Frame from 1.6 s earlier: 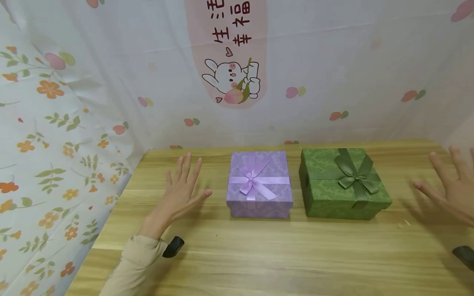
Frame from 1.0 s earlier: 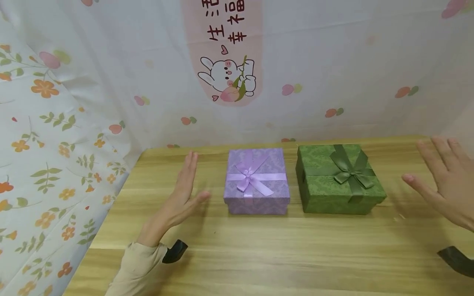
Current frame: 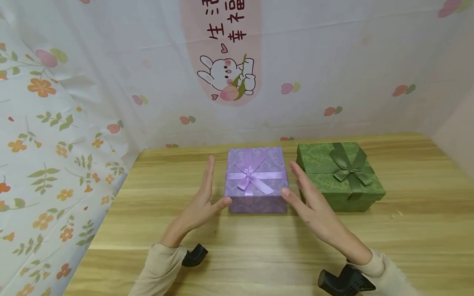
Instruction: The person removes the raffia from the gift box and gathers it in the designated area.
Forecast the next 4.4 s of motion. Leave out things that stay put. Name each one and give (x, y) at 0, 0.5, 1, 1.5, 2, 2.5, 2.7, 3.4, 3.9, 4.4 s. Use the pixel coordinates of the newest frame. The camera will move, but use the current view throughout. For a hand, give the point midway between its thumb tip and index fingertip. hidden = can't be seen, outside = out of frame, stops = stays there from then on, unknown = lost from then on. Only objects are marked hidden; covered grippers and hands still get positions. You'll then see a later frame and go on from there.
purple gift box lid with ribbon bow: (257, 174) (256, 174) (256, 174) (255, 172) (253, 167) (253, 165) (255, 162) (266, 183) (250, 171) (255, 186)
left hand: (223, 177) (232, 183) (233, 183) (232, 180) (229, 176) (227, 175) (228, 178) (235, 203) (222, 199) (222, 192)
right hand: (290, 175) (282, 185) (278, 182) (281, 179) (281, 177) (278, 181) (283, 181) (302, 178) (305, 180) (298, 183)

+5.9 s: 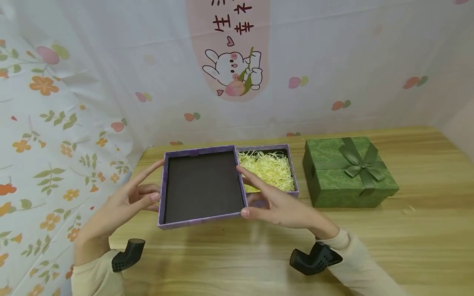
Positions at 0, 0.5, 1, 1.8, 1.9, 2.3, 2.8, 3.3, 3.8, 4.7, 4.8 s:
purple gift box lid with ribbon bow: (202, 186) (200, 189) (191, 193) (187, 202) (189, 201) (194, 201) (199, 202) stops
left hand: (160, 179) (163, 182) (153, 185) (155, 191) (157, 191) (164, 189) (173, 190) (172, 190) (175, 192) (173, 184) (174, 184)
right hand: (242, 187) (236, 195) (228, 202) (222, 213) (223, 214) (225, 214) (227, 216) (228, 215) (227, 216) (264, 178) (271, 171)

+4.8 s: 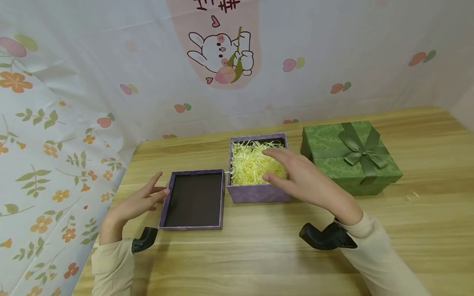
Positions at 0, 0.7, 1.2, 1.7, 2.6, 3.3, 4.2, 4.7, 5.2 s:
left hand: (167, 181) (169, 184) (172, 184) (173, 179) (265, 161) (274, 167) (270, 169) stops

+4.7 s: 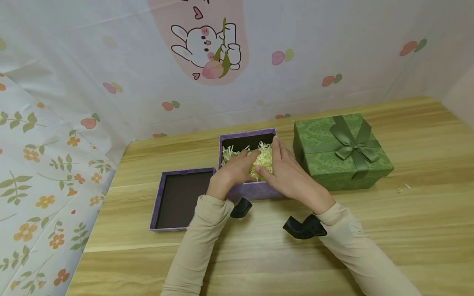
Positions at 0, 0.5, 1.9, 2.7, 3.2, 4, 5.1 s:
bunch of pale yellow raffia: (256, 162) (257, 161) (258, 157) (258, 155) (258, 154) (257, 150) (255, 147)
left hand: (262, 166) (262, 165) (259, 155) (260, 153) (259, 152) (255, 148) (249, 139)

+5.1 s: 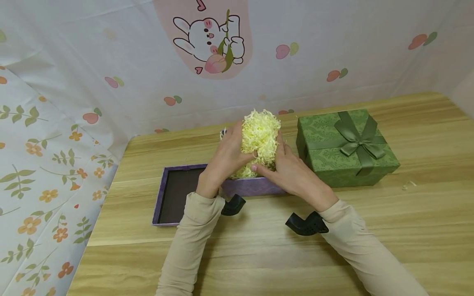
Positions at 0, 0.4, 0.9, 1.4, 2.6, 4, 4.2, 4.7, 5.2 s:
bunch of pale yellow raffia: (258, 143) (255, 140) (251, 138) (243, 135) (201, 132) (204, 155) stops
left hand: (252, 135) (246, 132) (241, 127) (235, 124) (187, 116) (198, 143) stops

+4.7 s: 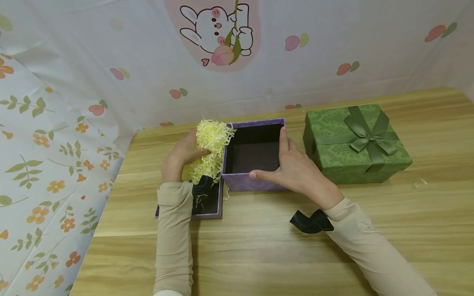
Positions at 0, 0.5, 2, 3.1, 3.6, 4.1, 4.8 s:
purple gift box lid with ribbon bow: (196, 196) (196, 196) (196, 196) (196, 196) (196, 196) (190, 185) (180, 175)
bunch of pale yellow raffia: (210, 151) (209, 152) (191, 142) (257, 257) (249, 249) (244, 246) (244, 233)
left hand: (204, 137) (204, 138) (175, 129) (250, 237) (252, 222) (246, 216) (243, 211)

